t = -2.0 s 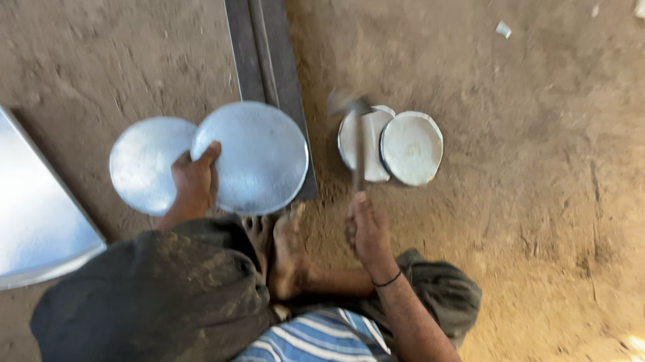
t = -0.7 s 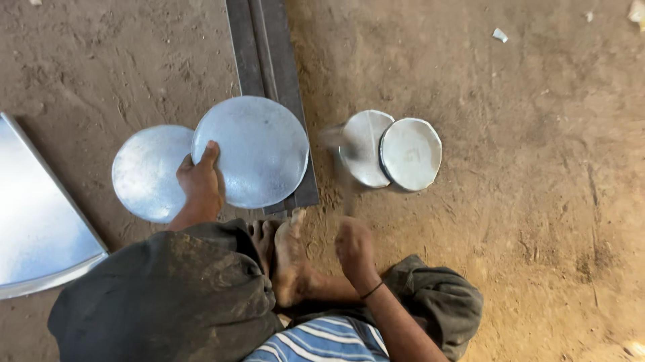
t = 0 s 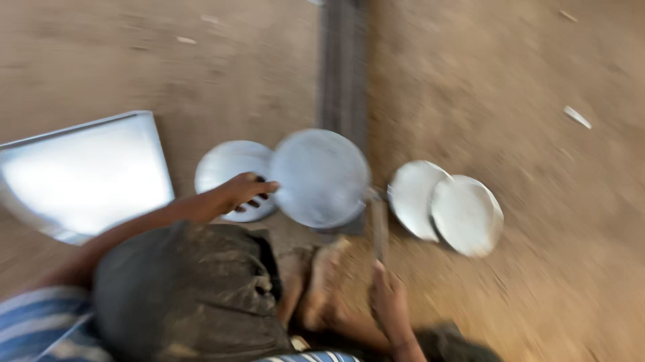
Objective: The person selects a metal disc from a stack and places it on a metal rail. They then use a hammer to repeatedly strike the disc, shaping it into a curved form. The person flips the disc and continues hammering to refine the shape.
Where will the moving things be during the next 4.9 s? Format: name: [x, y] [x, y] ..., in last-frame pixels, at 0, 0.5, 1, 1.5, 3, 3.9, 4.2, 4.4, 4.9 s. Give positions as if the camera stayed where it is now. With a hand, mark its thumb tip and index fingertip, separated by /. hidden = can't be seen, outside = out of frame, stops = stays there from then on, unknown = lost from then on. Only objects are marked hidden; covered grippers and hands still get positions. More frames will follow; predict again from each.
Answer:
wooden-handled hammer: [380, 239] [365, 219] [363, 225] [358, 216] [360, 222] [405, 207] [391, 210] [416, 213] [386, 221]
smooth round metal disc: [319, 178] [319, 178] [319, 178] [319, 178] [319, 178] [310, 197] [312, 193] stops
left hand: [276, 179]/[265, 180] [207, 154]/[206, 138] [89, 232]/[114, 220] [268, 316]/[248, 303] [365, 167]/[360, 140] [304, 178]/[283, 172] [305, 172]/[282, 166] [302, 170]/[279, 164] [302, 168]/[277, 163]
right hand: [377, 262]/[375, 284] [232, 245]/[244, 259] [330, 238]/[340, 244] [348, 239]/[357, 244] [353, 249]/[357, 249] [396, 246]/[385, 254] [390, 234]/[382, 247] [400, 233]/[391, 249] [386, 243]/[379, 259]

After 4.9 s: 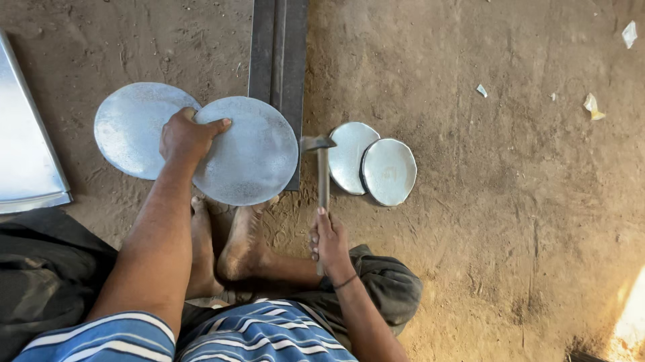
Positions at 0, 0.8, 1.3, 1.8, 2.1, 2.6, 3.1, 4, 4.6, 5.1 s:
wooden-handled hammer: [324, 188] [310, 154] [323, 190] [316, 205] [311, 206] [307, 219] [291, 231] stops
smooth round metal disc: [244, 151] [247, 151] [249, 148] [245, 150] [242, 150] [270, 92] [273, 120] [265, 141] [274, 127] [262, 124]
left hand: [230, 127]/[198, 118] [233, 125]/[205, 124] [234, 122]/[201, 116] [247, 108]/[245, 129] [239, 115]/[237, 128] [278, 134]/[277, 128] [263, 99]/[250, 87] [272, 92]/[247, 97] [248, 76]/[224, 86] [261, 66]/[239, 80]
right hand: [323, 210]/[316, 226] [313, 178]/[307, 196] [323, 219]/[317, 233] [309, 231]/[305, 250] [304, 227]/[302, 246] [301, 238]/[306, 244] [317, 124]/[325, 126] [287, 87]/[299, 108] [310, 91]/[312, 106] [298, 76]/[298, 106]

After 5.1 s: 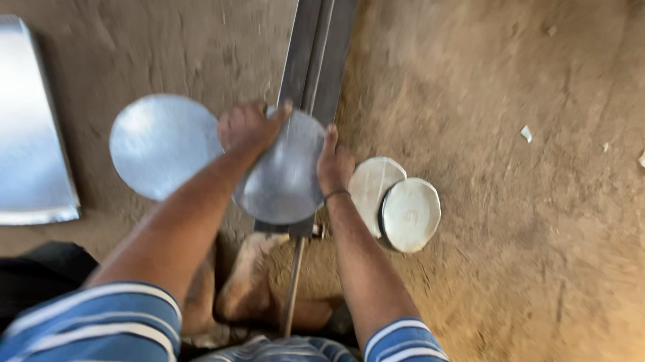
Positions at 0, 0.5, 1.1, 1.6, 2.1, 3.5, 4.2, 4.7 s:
wooden-handled hammer: [294, 279] [294, 279] [294, 279] [294, 279] hidden [403, 227] [374, 200] [401, 234]
smooth round metal disc: [282, 165] [281, 183] [235, 165] [173, 138] [166, 141] stops
metal disc with crimped rim: [410, 214] [410, 214] [410, 214] [423, 211] [320, 184] [270, 179] [266, 176] [263, 176]
left hand: [291, 100]/[266, 108] [289, 118]/[267, 137] [181, 128]/[178, 137] [161, 123]/[157, 123] [298, 167]/[302, 170] [254, 167]/[231, 149] [247, 161]/[224, 148] [241, 158]/[220, 154]
right hand: [330, 115]/[325, 141] [322, 130]/[326, 151] [412, 201]/[390, 198] [425, 230]/[421, 233] [319, 242]/[318, 244] [364, 251]/[354, 244] [362, 237]/[348, 248] [362, 259]/[348, 264]

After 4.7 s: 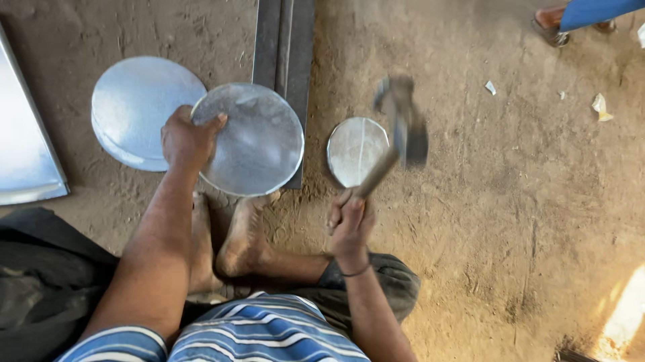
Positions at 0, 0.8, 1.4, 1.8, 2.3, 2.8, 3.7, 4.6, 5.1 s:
wooden-handled hammer: [381, 169] [364, 192] [343, 175] [355, 181] [379, 210] [304, 201] [320, 146] [357, 169] [319, 175]
metal disc with crimped rim: [247, 139] [244, 136] [244, 132] [246, 129] [245, 126] [253, 129] [252, 132] stops
left hand: [224, 118]/[203, 118] [216, 113]/[195, 120] [210, 109]/[195, 120] [208, 109]/[197, 121] [206, 109]/[194, 117] [222, 137]/[200, 138] [238, 110]/[207, 99] [224, 115]/[198, 119] [221, 115]/[198, 121]
right hand: [348, 192]/[336, 201] [343, 208]/[330, 219] [336, 211]/[324, 225] [342, 216]/[329, 228] [342, 228]/[328, 238] [304, 227]/[305, 242] [327, 165]/[320, 187] [339, 184]/[328, 202] [326, 197]/[318, 214]

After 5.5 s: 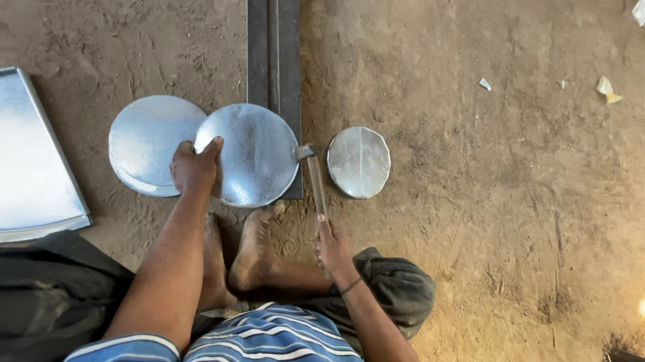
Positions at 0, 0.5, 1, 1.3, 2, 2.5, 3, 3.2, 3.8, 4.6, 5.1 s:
wooden-handled hammer: [317, 193] [358, 208] [323, 188] [342, 172] [313, 156] [297, 208] [315, 167] [356, 151] [315, 153] [340, 168] [342, 186]
left hand: [221, 141]/[199, 150] [219, 145]/[204, 157] [220, 144]/[202, 158] [220, 143]/[203, 155] [219, 140]/[201, 144] [238, 132]/[201, 114] [229, 142]/[203, 136] [230, 144]/[199, 134] [228, 145]/[203, 142] [220, 145]/[202, 153] [218, 146]/[203, 158]
right hand: [324, 218]/[317, 230] [342, 237]/[332, 253] [330, 213]/[323, 232] [332, 193]/[326, 210] [313, 180]/[309, 194] [301, 229]/[304, 244] [325, 180]/[319, 199] [342, 183]/[331, 200] [319, 176]/[314, 195] [340, 198]/[332, 216] [337, 221]/[327, 238]

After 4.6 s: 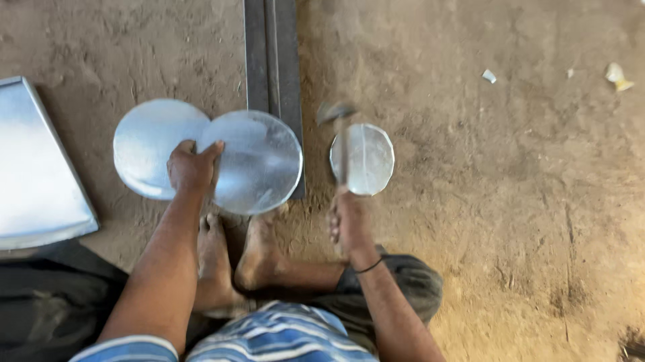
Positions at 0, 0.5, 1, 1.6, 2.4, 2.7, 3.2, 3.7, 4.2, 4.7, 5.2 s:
wooden-handled hammer: [343, 166] [345, 184] [344, 214] [337, 168] [305, 197] [319, 180] [321, 145] [349, 163] [322, 166] [352, 178] [324, 197]
metal disc with crimped rim: [250, 162] [251, 164] [250, 164] [251, 164] [251, 145] [256, 146] [254, 152] [254, 156] [254, 159] [253, 164] [253, 165]
left hand: [222, 147]/[204, 156] [220, 148]/[206, 161] [219, 146]/[204, 159] [221, 145]/[203, 155] [213, 145]/[205, 148] [260, 122]/[217, 88] [265, 135]/[244, 97] [260, 137]/[234, 104] [255, 138]/[223, 112] [250, 141]/[215, 116] [244, 146]/[206, 126]
right hand: [343, 196]/[336, 215] [340, 219]/[332, 236] [341, 232]/[331, 243] [332, 188]/[327, 207] [308, 223]/[309, 241] [328, 208]/[323, 227] [324, 179]/[317, 197] [339, 175]/[332, 193] [328, 191]/[324, 213] [341, 206]/[334, 223] [337, 220]/[331, 236]

